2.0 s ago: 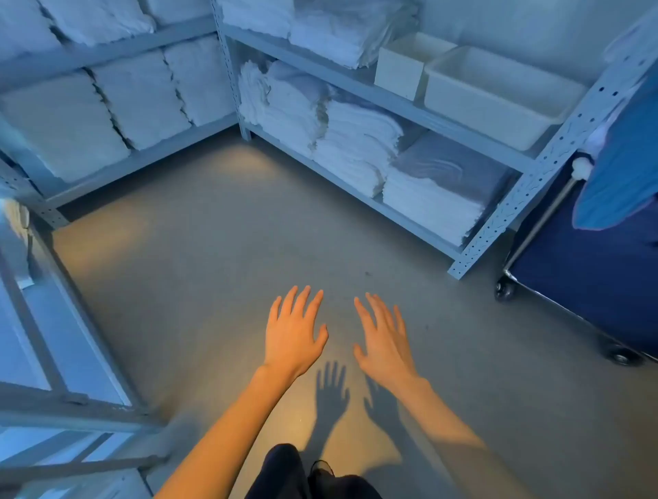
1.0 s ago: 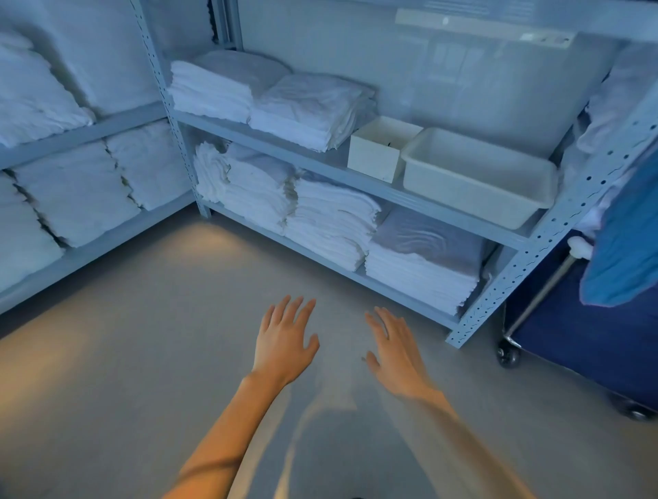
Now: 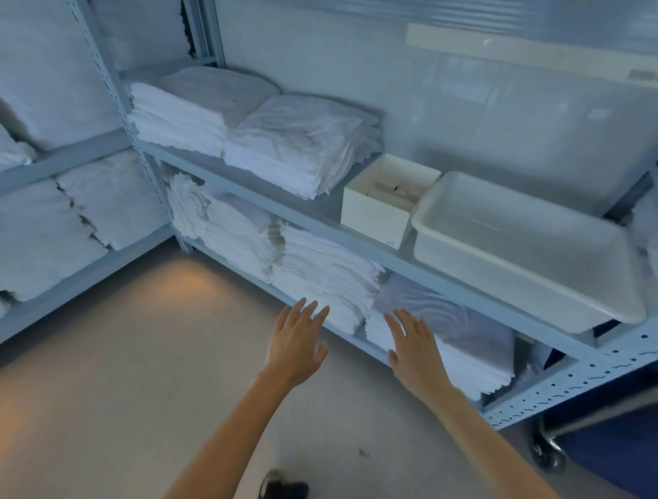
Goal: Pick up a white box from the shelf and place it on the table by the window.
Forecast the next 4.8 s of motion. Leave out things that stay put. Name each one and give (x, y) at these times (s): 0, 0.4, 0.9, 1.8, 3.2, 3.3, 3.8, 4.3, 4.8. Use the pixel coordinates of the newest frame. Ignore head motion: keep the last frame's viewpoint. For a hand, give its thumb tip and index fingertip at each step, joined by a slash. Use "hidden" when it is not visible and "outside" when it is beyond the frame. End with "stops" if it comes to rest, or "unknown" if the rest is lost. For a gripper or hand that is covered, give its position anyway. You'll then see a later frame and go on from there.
white cardboard box: (389, 200) (389, 200) (389, 200) (386, 197) (372, 221) (372, 222) (336, 213) (274, 224) (148, 279)
left hand: (326, 337)/(326, 300) (321, 259)/(327, 233) (332, 221)/(339, 201) (357, 202)/(360, 198) (344, 185)/(349, 170) (342, 186)/(349, 170) (296, 187)/(300, 177) (224, 207)/(224, 196) (72, 300)/(61, 289)
right hand: (391, 344)/(387, 308) (367, 271)/(371, 244) (378, 234)/(381, 211) (386, 237)/(384, 221) (404, 211)/(411, 203) (405, 212)/(411, 203) (375, 192)/(373, 181) (308, 190)/(304, 183) (174, 228)/(162, 217)

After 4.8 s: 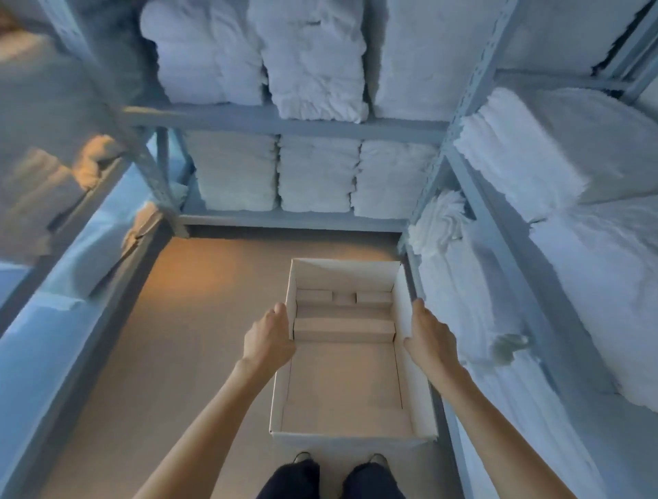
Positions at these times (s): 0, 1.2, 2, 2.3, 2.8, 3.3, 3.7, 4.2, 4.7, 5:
white cardboard box: (349, 350) (147, 322) outside outside outside outside outside outside outside outside
left hand: (279, 336)/(280, 320) (44, 380)/(23, 371) outside outside outside outside outside outside outside outside
right hand: (418, 330)/(417, 305) (161, 245)/(146, 236) outside outside outside outside outside outside outside outside

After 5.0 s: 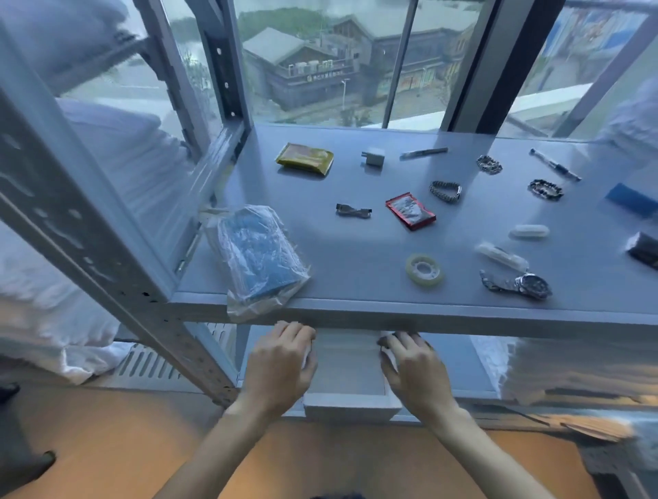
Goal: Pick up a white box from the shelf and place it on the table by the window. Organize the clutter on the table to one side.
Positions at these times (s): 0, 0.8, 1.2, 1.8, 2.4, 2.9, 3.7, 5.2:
plastic bag of blue masks: (257, 257) (316, 219) (394, 210) (450, 211) (486, 212) (492, 208) (508, 216) (531, 222)
yellow snack packet: (305, 158) (305, 158) (305, 158) (305, 158) (305, 158) (305, 158) (394, 166) (437, 178)
white charger plug: (373, 158) (373, 158) (373, 158) (373, 158) (373, 158) (373, 158) (434, 164) (470, 166)
small red packet: (410, 210) (410, 210) (443, 209) (509, 204) (546, 191) (541, 182) (541, 182) hidden
silver metal link band: (445, 191) (445, 191) (445, 191) (465, 183) (496, 178) stops
clear tape roll: (425, 270) hidden hidden (526, 241) (536, 229) (545, 220) hidden hidden
silver wristwatch: (519, 285) (519, 285) (571, 285) (558, 243) (601, 251) (589, 246) stops
small white capsule case: (529, 230) (529, 230) (529, 230) (533, 218) (556, 207) stops
left hand: (312, 353)/(312, 340) (355, 246)/(344, 218) (430, 240)/(420, 211) (493, 236)/(480, 209) (504, 213)/(492, 192) (345, 185)/(336, 161) (410, 186)/(411, 162) outside
right hand: (384, 357)/(382, 348) (425, 258)/(419, 237) (474, 257)/(469, 235) (533, 262)/(545, 228) (528, 227)/(531, 199) (416, 195)/(415, 168) (471, 211)/(475, 190) outside

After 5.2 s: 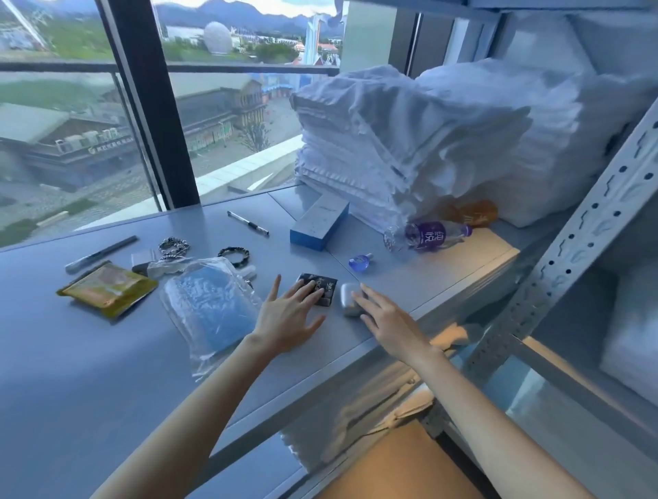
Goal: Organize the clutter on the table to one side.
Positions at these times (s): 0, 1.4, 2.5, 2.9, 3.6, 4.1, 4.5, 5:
small black pack: (318, 289) (261, 272) stops
silver earbud case: (351, 298) (290, 270) stops
water bottle with purple label: (428, 236) (404, 237) (329, 242) stops
orange drink bottle: (472, 214) (472, 214) (472, 214) (474, 212) (468, 223) (442, 241) (384, 264) (342, 272)
left hand: (324, 311)/(322, 282) (341, 272)/(325, 256) (397, 266)/(389, 235) (423, 265)/(414, 248) (419, 273)/(411, 257) (393, 290)/(375, 262) (349, 310)/(327, 284) (301, 325)/(277, 297)
right hand: (363, 312)/(354, 289) (409, 248)/(404, 229) (445, 245)/(444, 226) (462, 232)/(462, 215) (446, 241)/(444, 212) (429, 260)/(416, 232) (367, 290)/(352, 260) (323, 301)/(306, 268)

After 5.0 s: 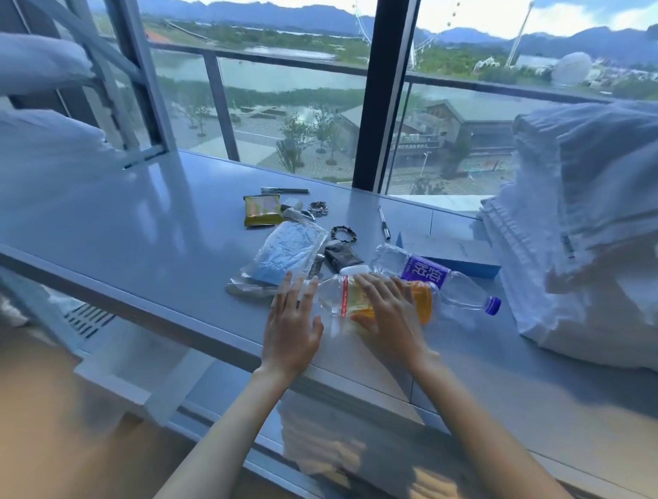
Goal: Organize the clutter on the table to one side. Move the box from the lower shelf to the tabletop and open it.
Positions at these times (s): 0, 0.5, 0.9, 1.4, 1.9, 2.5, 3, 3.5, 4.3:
orange drink bottle: (375, 298) (366, 310) (355, 330) (355, 330) (360, 327) (369, 277) (423, 281) (448, 284) (448, 284)
left hand: (315, 316)/(313, 278) (298, 339)/(295, 291) (178, 386)/(183, 334) (167, 392)/(177, 338) (233, 379)/(251, 331) (314, 281)/(331, 227) (353, 282)/(378, 232) (174, 341)/(196, 319) (71, 394)/(96, 369)
right hand: (350, 315)/(356, 274) (342, 340)/(347, 293) (264, 371)/(273, 325) (279, 391)/(294, 342) (327, 371)/(334, 319) (335, 291)/(373, 257) (397, 281)/(447, 255) (212, 368)/(234, 327) (104, 406)/(127, 381)

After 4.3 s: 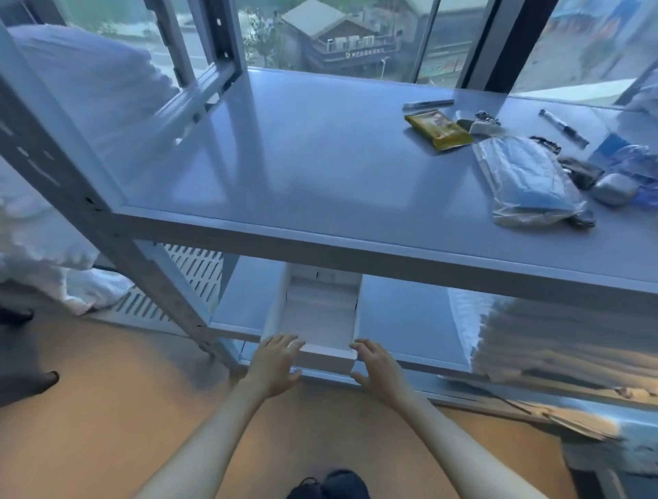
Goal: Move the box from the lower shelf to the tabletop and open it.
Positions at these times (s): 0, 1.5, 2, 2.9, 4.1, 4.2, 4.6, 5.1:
white cardboard box: (317, 319) (335, 480) outside (266, 413) (340, 203) (332, 193) (325, 168) (314, 132)
left hand: (302, 364)/(303, 335) (266, 494)/(268, 466) outside (158, 341)/(128, 325) (248, 179)/(237, 160) (232, 162)/(236, 143) (235, 90)/(258, 91) (277, 61)/(304, 65)
right hand: (349, 368)/(350, 340) outside/(403, 485) outside (433, 429)/(430, 385) (450, 209)/(448, 183) (432, 180)/(430, 181) (423, 149)/(424, 120) (421, 142)/(430, 130)

